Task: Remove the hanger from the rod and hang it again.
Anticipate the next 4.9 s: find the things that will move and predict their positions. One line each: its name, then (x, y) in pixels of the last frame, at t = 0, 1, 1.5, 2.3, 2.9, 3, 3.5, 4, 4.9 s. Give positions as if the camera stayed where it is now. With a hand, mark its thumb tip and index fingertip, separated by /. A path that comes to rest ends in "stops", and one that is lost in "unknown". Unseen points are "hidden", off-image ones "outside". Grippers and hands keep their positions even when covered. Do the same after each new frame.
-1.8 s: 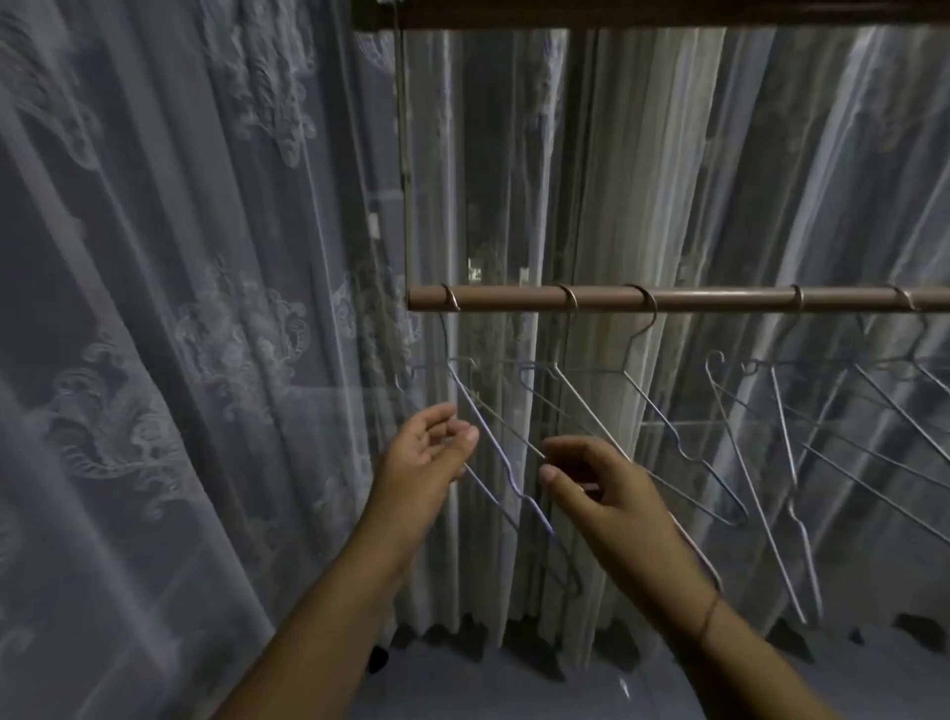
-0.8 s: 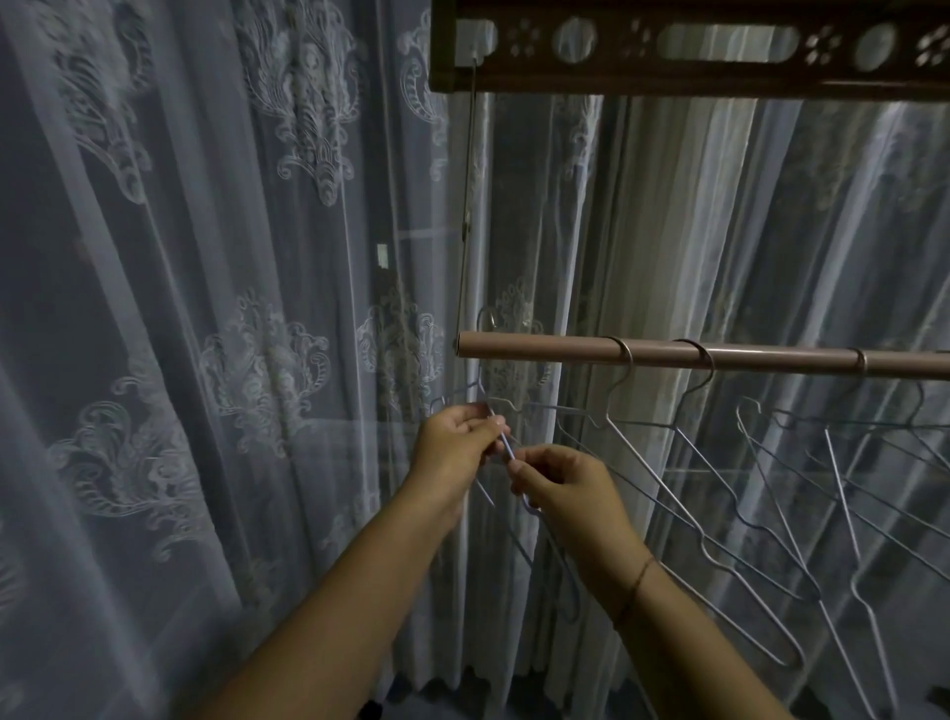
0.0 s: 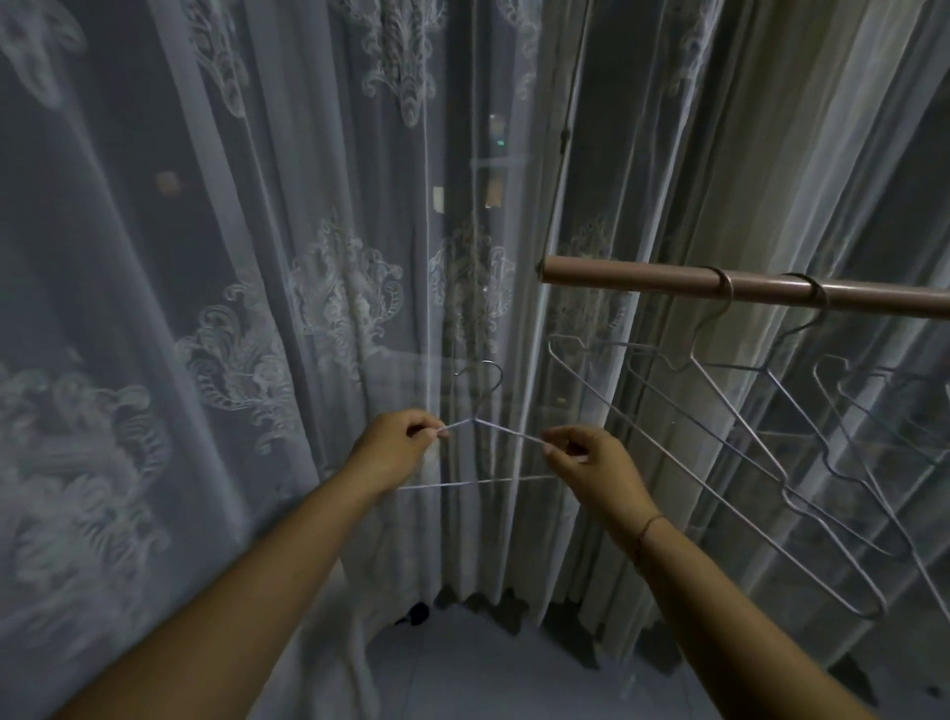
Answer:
lavender wire hanger: (478, 453) (640, 477) (590, 458) (564, 436) stops
left hand: (433, 428)/(449, 434) (618, 384)/(616, 383) (588, 370)/(587, 363) (747, 336)/(744, 311) outside outside outside outside (947, 572)/outside
right hand: (546, 446)/(537, 431) (637, 435)/(609, 431) (585, 412)/(554, 412) (872, 400)/(853, 371) outside outside outside outside outside

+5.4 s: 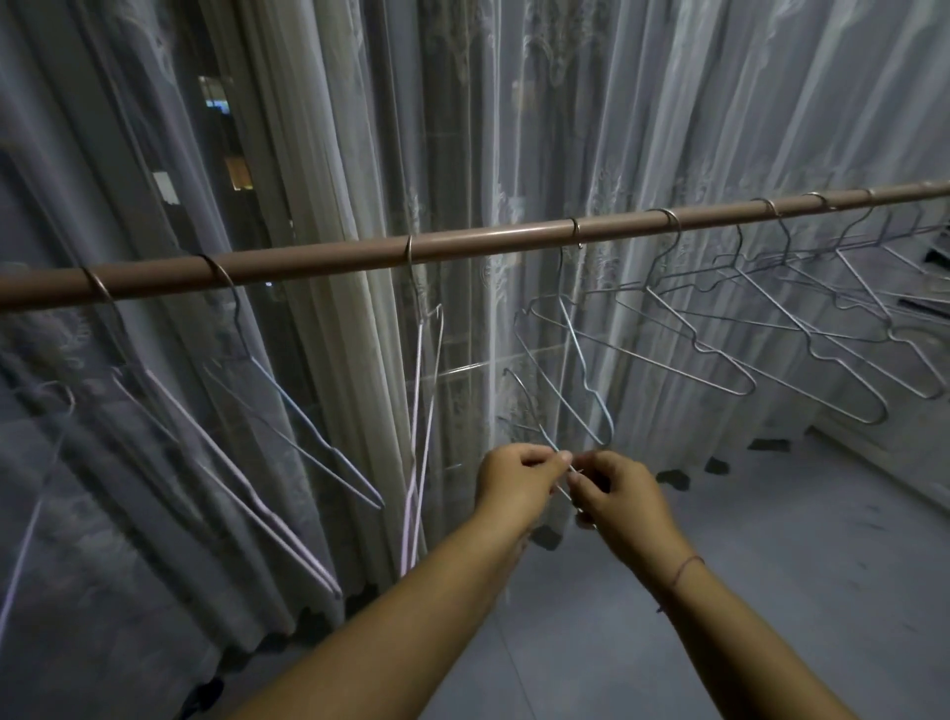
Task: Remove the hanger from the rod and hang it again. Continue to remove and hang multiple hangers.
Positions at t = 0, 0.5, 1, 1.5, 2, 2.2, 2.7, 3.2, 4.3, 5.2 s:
light blue wire hanger: (561, 475) (552, 477) (526, 408) (507, 413) (441, 407) stops
light blue wire hanger: (572, 368) (572, 368) (572, 368) (572, 368) (594, 355) (598, 358) (577, 373) (604, 426) (666, 373) (599, 353)
left hand: (569, 453)/(576, 461) (542, 394)/(546, 397) (505, 312)/(511, 306) (493, 309)/(477, 294) (592, 292)/(595, 307) (595, 313)/(595, 305) (590, 344)/(573, 335) (583, 415)/(580, 405) (659, 302)/(650, 306) (735, 269)/(718, 257)
right hand: (567, 470)/(559, 465) (559, 459)/(536, 456) (519, 371)/(491, 375) (544, 387)/(535, 355) (599, 392)/(592, 367) (610, 382)/(600, 360) (625, 356)/(611, 350) (636, 404)/(616, 379) (682, 342)/(659, 344) (812, 314)/(795, 301)

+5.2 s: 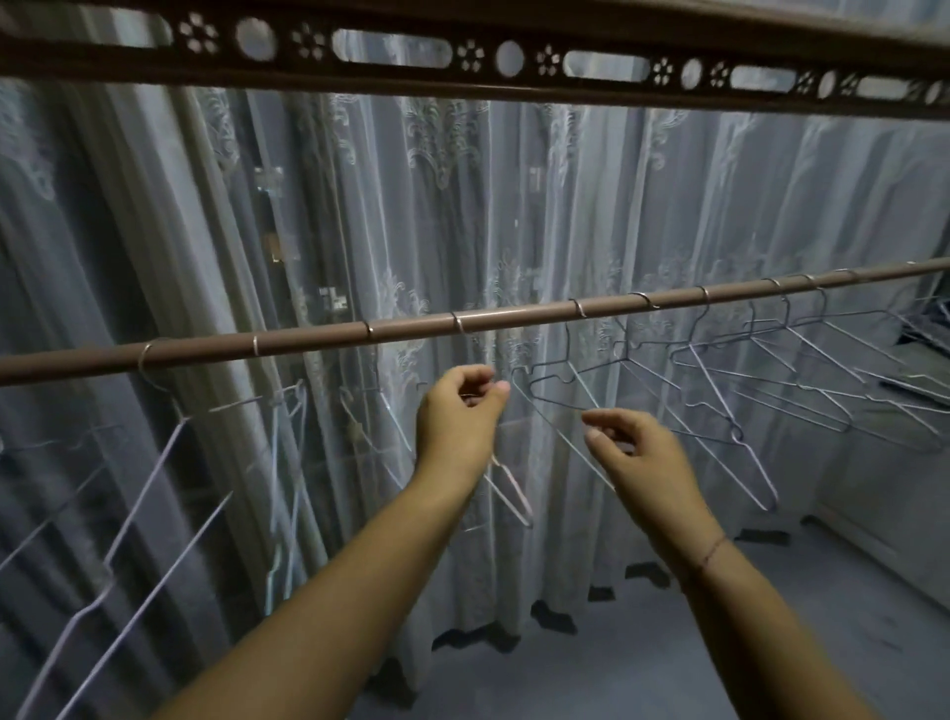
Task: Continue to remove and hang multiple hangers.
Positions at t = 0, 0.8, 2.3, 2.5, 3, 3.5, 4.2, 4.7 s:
teal wire hanger: (582, 423) (591, 434) (595, 515) (608, 508) (639, 476) (605, 441) (572, 437) (572, 437)
purple wire hanger: (653, 401) (653, 401) (653, 401) (653, 401) (653, 401) (653, 401) (658, 391) (691, 396)
left hand: (501, 378)/(494, 364) (586, 390)/(594, 388) (543, 482)/(548, 478) (583, 467)/(575, 471) (607, 415)/(621, 423) (570, 378)/(584, 386) (657, 371)/(643, 378) (659, 364)/(681, 365)
right hand: (587, 427)/(579, 410) (587, 451)/(586, 441) (644, 494)/(638, 502) (644, 496)/(638, 505) (641, 470)/(625, 471) (594, 423)/(577, 432) (692, 397)/(680, 378) (714, 413)/(694, 408)

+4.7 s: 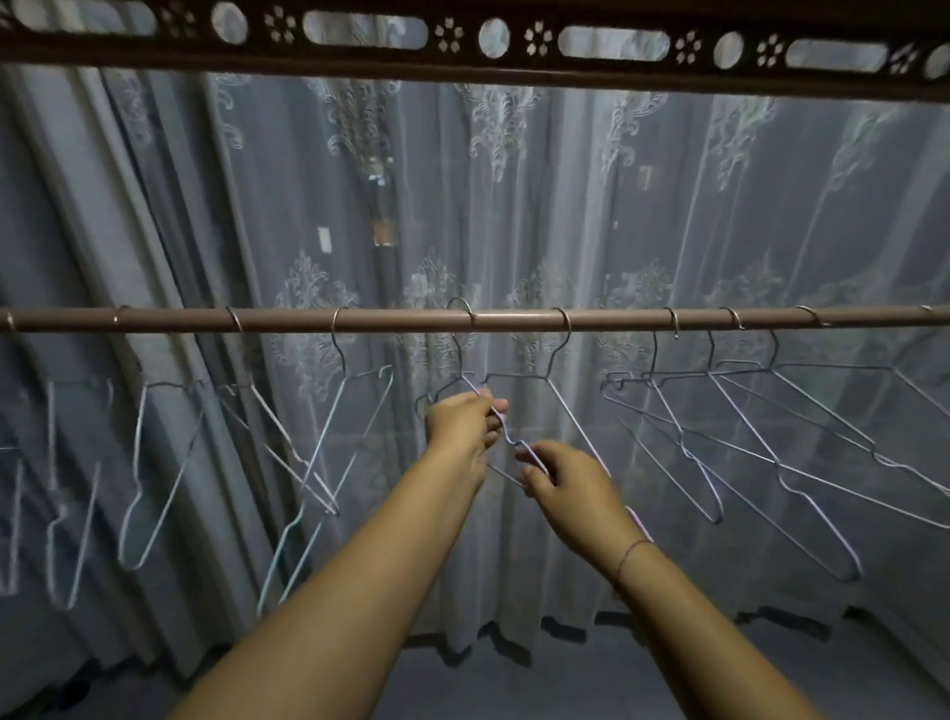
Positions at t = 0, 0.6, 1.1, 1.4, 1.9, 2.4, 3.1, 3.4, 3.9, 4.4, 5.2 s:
purple wire hanger: (497, 438) (468, 498) (490, 549) (480, 552) (510, 555) (517, 498) (464, 452) (439, 445) stops
purple wire hanger: (671, 442) (671, 442) (671, 442) (671, 442) (671, 442) (671, 442) (671, 442) (671, 442) (663, 430) (670, 429) (635, 469)
left hand: (489, 395)/(499, 399) (463, 477)/(476, 462) (451, 547)/(471, 547) (441, 518)/(463, 524) (489, 497)/(474, 488) (501, 440)/(500, 422) (451, 392)/(434, 378) (521, 372)/(515, 353) (672, 401)/(690, 398) (673, 390)/(691, 386) (644, 436)/(655, 436)
right hand: (525, 463)/(514, 453) (509, 480)/(501, 477) (517, 541)/(509, 507) (529, 542)/(520, 534) (523, 559)/(510, 567) (495, 473)/(481, 470) (464, 432)/(455, 431) (599, 406)/(593, 396) (712, 440)/(699, 410) (704, 425)/(684, 407) (686, 429)/(670, 436)

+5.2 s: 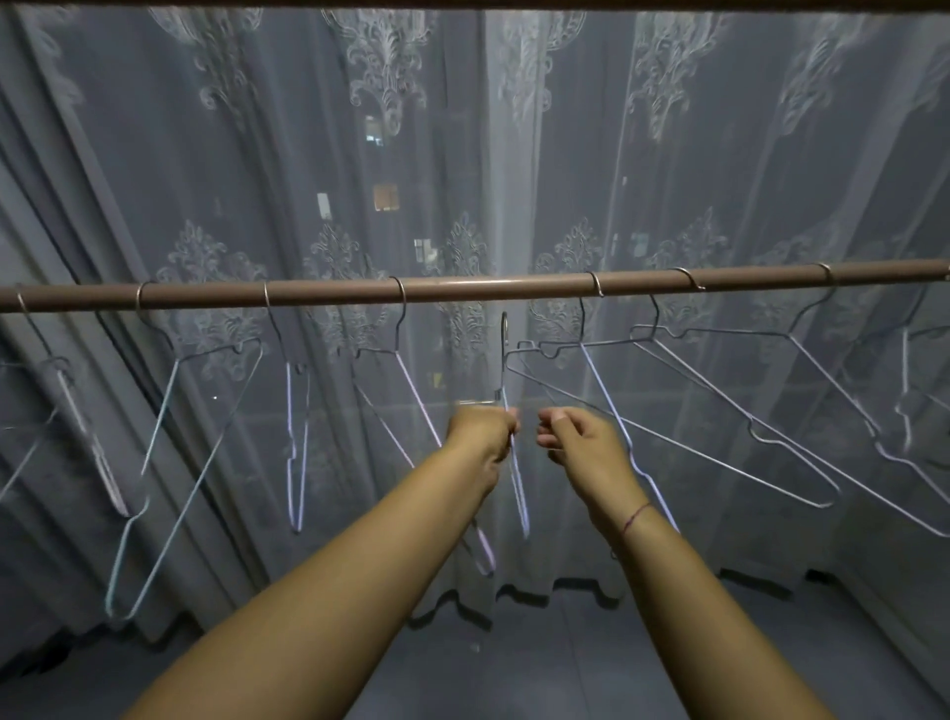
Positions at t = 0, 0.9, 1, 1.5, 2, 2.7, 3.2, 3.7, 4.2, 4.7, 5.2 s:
purple wire hanger: (514, 453) (507, 542) (523, 542) (564, 452) (518, 428) (509, 417) stops
purple wire hanger: (616, 423) (616, 423) (616, 423) (616, 423) (616, 423) (650, 445) (649, 403) (612, 520) (592, 525) (614, 558) (654, 541)
left hand: (518, 417)/(521, 419) (465, 484)/(477, 481) (483, 475)/(479, 464) (555, 384)/(564, 387) (511, 374)/(508, 375) (600, 376)/(613, 375) (573, 357)/(592, 354) (587, 469)/(594, 463) (549, 523)/(561, 520) (562, 510)/(550, 502) (626, 472)/(633, 485)
right hand: (553, 411)/(532, 419) (552, 519)/(537, 532) (569, 517)/(552, 529) (564, 422)/(543, 412) (517, 409)/(499, 408) (611, 435)/(613, 451) (601, 392)/(595, 411) (625, 452)/(612, 450) (613, 508)/(598, 484) (648, 536)/(645, 554) (629, 503)/(612, 513)

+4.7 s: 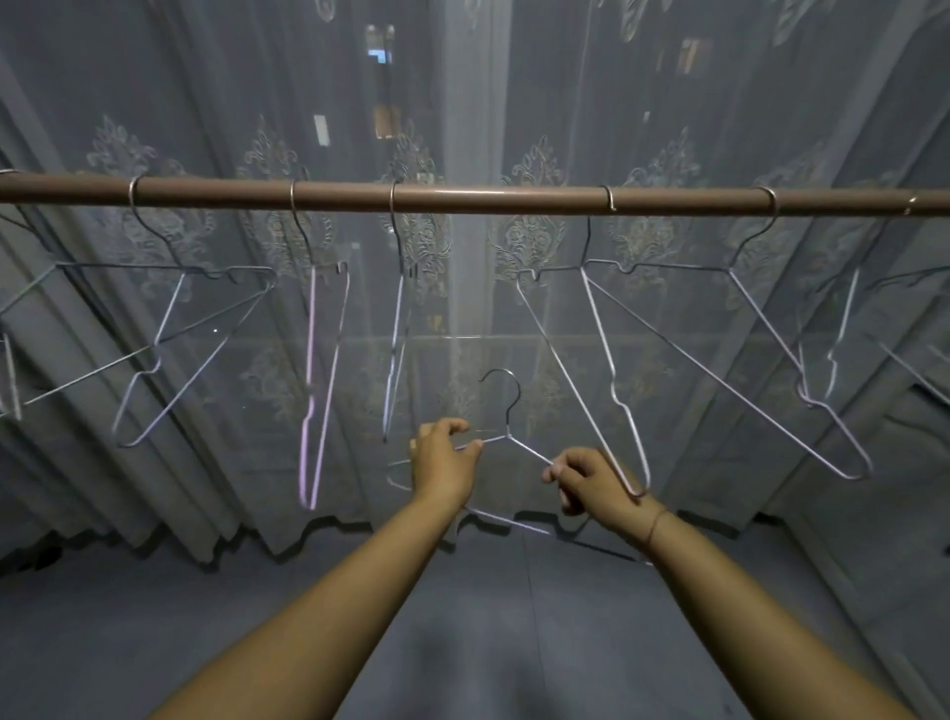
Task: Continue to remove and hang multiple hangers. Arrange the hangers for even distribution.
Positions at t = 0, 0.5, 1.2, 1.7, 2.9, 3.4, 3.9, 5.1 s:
purple wire hanger: (512, 482) (542, 466) (528, 370) (520, 374) stops
pale pink wire hanger: (594, 371) (594, 371) (594, 371) (594, 371) (607, 422) (635, 447) (720, 438) (667, 380)
left hand: (479, 438)/(470, 431) (534, 401)/(540, 415) (521, 288)/(532, 299) (566, 265)/(552, 258) (566, 425)/(591, 411) (581, 406)/(585, 400) (687, 375)/(690, 362) (662, 230)/(646, 206)
right hand: (557, 465)/(548, 481) (530, 431)/(515, 440) (514, 316)/(491, 331) (601, 315)/(612, 293) (650, 393)/(643, 367) (681, 429)/(679, 443) (699, 399)/(686, 410) (730, 302)/(710, 291)

